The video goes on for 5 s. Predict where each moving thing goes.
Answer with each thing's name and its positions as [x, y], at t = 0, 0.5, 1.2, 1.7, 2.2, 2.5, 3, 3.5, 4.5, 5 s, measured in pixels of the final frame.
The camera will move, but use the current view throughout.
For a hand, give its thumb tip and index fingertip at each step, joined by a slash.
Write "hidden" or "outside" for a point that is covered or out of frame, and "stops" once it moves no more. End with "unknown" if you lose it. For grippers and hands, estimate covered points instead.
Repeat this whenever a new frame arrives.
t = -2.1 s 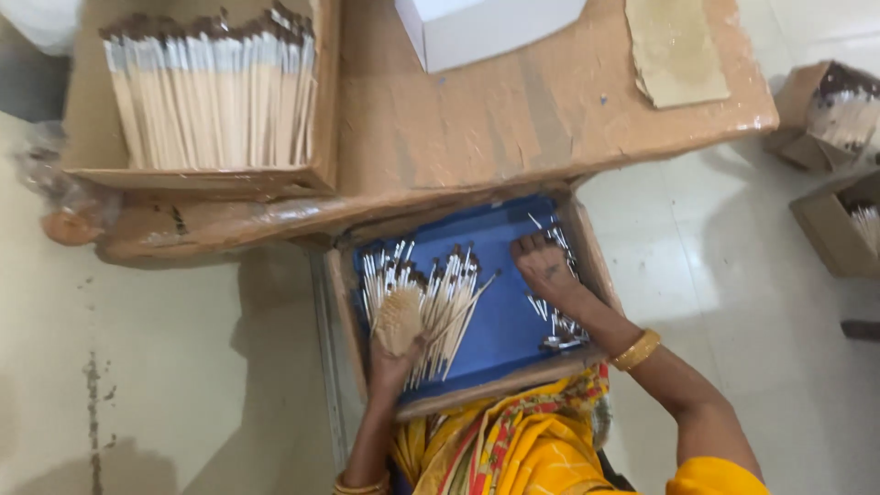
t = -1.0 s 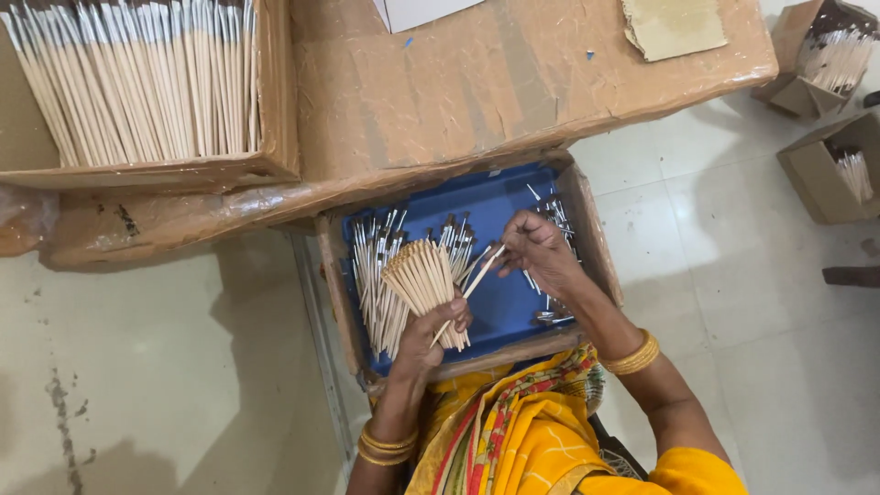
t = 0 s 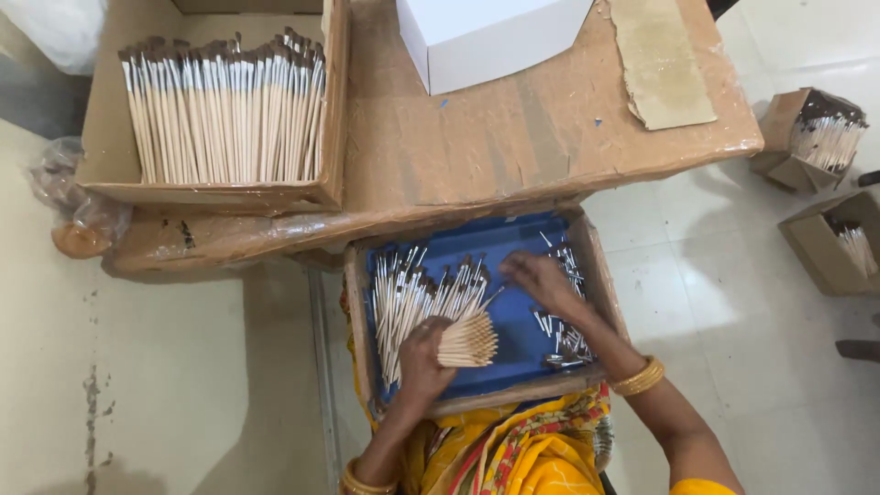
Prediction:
bundle of wooden brush handles: [466, 341] [409, 316] [428, 315] [467, 360] [414, 343] [412, 326] [435, 316] [468, 347] [430, 323] [453, 335]
thin wooden paintbrush: hidden hidden hidden hidden hidden hidden [466, 329] [473, 318] [481, 357] [481, 357]
thin wooden paintbrush: hidden hidden hidden hidden hidden hidden hidden hidden [467, 330] [481, 317]
left hand: [464, 352]/[458, 327] [434, 333]/[410, 326] [456, 335]/[457, 324] [477, 359]/[462, 338] [436, 358]/[428, 349] [438, 339]/[427, 324] [466, 331]/[464, 323] [469, 352]/[462, 334] [463, 341]/[459, 331] [471, 339]/[458, 323]
right hand: [504, 268]/[504, 268] [540, 221]/[540, 210] [494, 278]/[491, 281] [489, 301]/[485, 307] [511, 254]/[511, 251] [511, 249]/[512, 243] [503, 273]/[501, 277] [486, 298]/[485, 306] [503, 271]/[500, 277] [496, 289]/[499, 294]

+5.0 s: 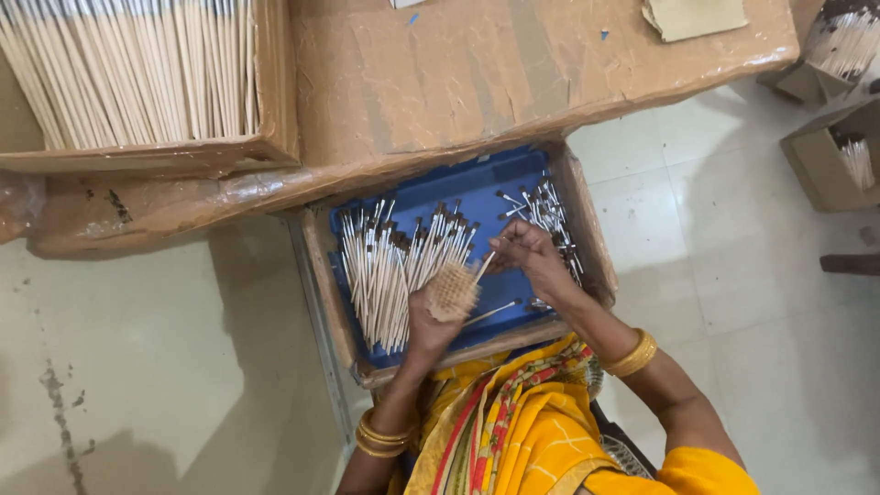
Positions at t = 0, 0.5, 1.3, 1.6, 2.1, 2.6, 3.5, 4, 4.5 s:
bundle of wooden brush handles: [451, 293] [409, 304] [432, 284] [452, 294] [410, 294] [428, 282] [408, 290] [420, 283] [435, 312]
left hand: [470, 297]/[455, 280] [437, 318]/[429, 309] [464, 298]/[457, 287] [467, 301]/[443, 282] [438, 309]/[433, 302] [461, 300]/[460, 286] [438, 307]/[433, 301] [455, 300]/[453, 289] [440, 324]/[432, 297]
right hand: [496, 241]/[499, 246] [519, 245]/[506, 213] [499, 231]/[499, 239] [489, 254]/[494, 257] [514, 207]/[506, 195] [495, 240]/[496, 243] [507, 208]/[512, 204] [494, 237]/[493, 242] [516, 229]/[527, 216]

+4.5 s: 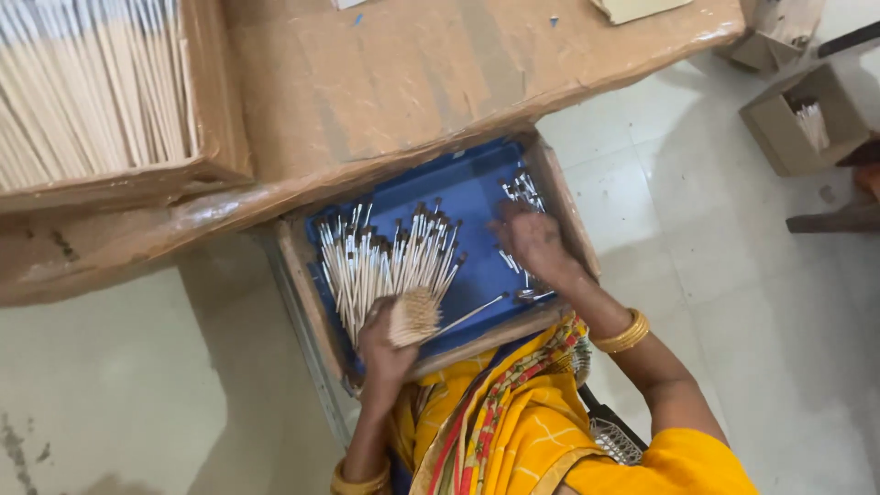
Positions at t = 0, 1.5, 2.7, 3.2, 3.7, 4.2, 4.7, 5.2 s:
bundle of wooden brush handles: [414, 316] [449, 311] [370, 287] [393, 290] [446, 318] [374, 303] [397, 288] [440, 314]
thin wooden paintbrush: hidden hidden hidden [433, 289] [448, 277] hidden hidden hidden
left hand: [420, 328]/[410, 301] [456, 312]/[440, 294] [407, 298]/[393, 280] [425, 301]/[423, 289] [451, 315]/[437, 296] [406, 314]/[397, 313] [431, 301]/[426, 289] [439, 316]/[427, 299]
right hand: [490, 226]/[500, 212] [454, 253]/[463, 254] [482, 234]/[473, 223] [466, 232]/[463, 234] [457, 248]/[460, 255] [486, 176]/[485, 164] [464, 229]/[462, 234] [453, 248]/[455, 257]

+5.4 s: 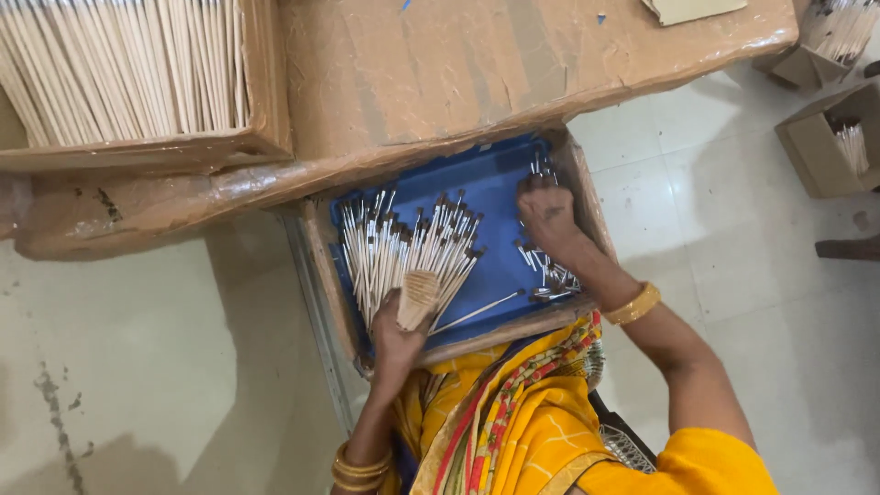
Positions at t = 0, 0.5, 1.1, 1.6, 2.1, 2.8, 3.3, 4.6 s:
bundle of wooden brush handles: [418, 298] [412, 279] [457, 313] [400, 285] [415, 275] [401, 290] [417, 272] [417, 275]
left hand: [431, 309]/[419, 288] [447, 291]/[444, 282] [457, 310]/[445, 290] [433, 297]/[420, 286] [450, 290]/[449, 282] [429, 302]/[423, 300] [452, 284]/[450, 276] [451, 288]/[450, 280]
right hand: [519, 198]/[523, 194] [486, 220]/[483, 222] [477, 241]/[475, 244] [495, 185]/[498, 178] [485, 230]/[483, 234] [505, 181]/[502, 174] [494, 208]/[493, 208] [492, 222]/[490, 227]

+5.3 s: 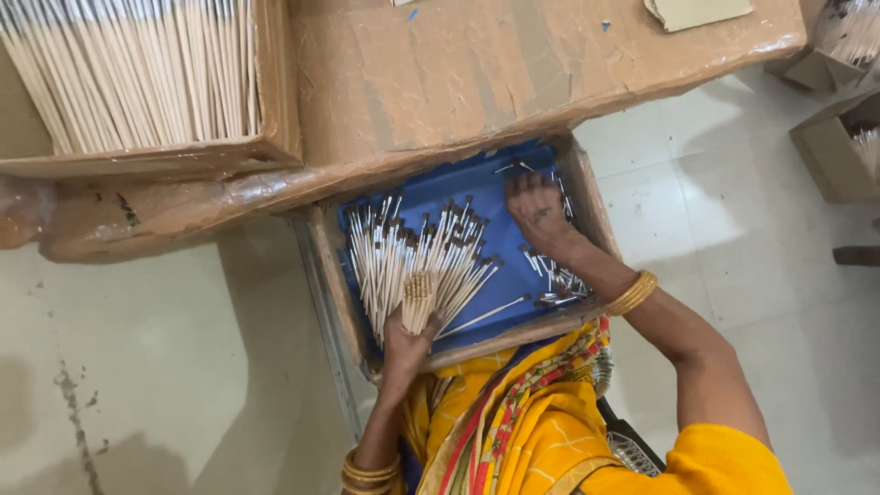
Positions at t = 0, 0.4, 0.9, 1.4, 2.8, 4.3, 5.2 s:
bundle of wooden brush handles: [418, 301] [419, 283] [428, 286] [396, 298] [407, 285] [437, 287] [418, 286]
pile of metal brush heads: [557, 261] [557, 261] [557, 261] [557, 261] [557, 261] [528, 183] [525, 190]
left hand: [442, 314]/[432, 301] [449, 295]/[446, 286] [456, 292]/[447, 284] [426, 311]/[423, 309] [443, 299]/[432, 285] [441, 305]/[431, 281] [447, 297]/[436, 286]
right hand: [517, 202]/[518, 189] [491, 223]/[488, 224] [482, 241]/[484, 245] [503, 188]/[494, 173] [482, 214]/[481, 215] [516, 241]/[503, 219] [516, 199]/[520, 191]

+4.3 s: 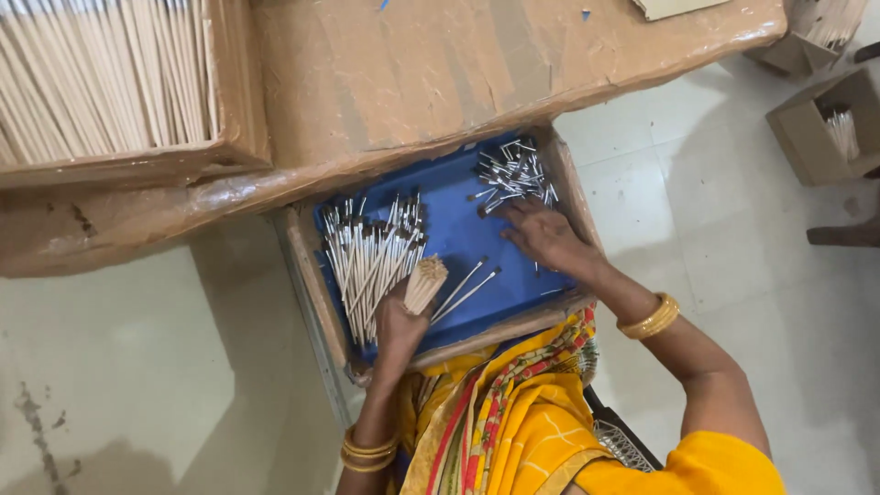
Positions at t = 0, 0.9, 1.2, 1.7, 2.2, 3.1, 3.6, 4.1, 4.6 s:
bundle of wooden brush handles: [425, 283] [406, 282] [413, 277] [456, 303] [398, 294] [406, 289] [408, 282] [416, 285] [394, 302]
thin wooden paintbrush: hidden hidden [447, 287] [465, 271] [456, 270] stops
left hand: [429, 301]/[419, 277] [435, 294]/[423, 282] [446, 288]/[440, 278] [461, 308]/[456, 288] [428, 302]/[421, 302] [433, 298]/[430, 291] [437, 291]/[437, 284] [445, 293]/[443, 283] [421, 311]/[418, 306]
right hand: [505, 235]/[491, 213] [504, 193]/[508, 185] [489, 222]/[488, 221] [475, 244]/[480, 248] [500, 209]/[488, 195] [507, 188]/[498, 180] [476, 219]/[472, 216] [470, 241]/[471, 243] [493, 201]/[488, 187]

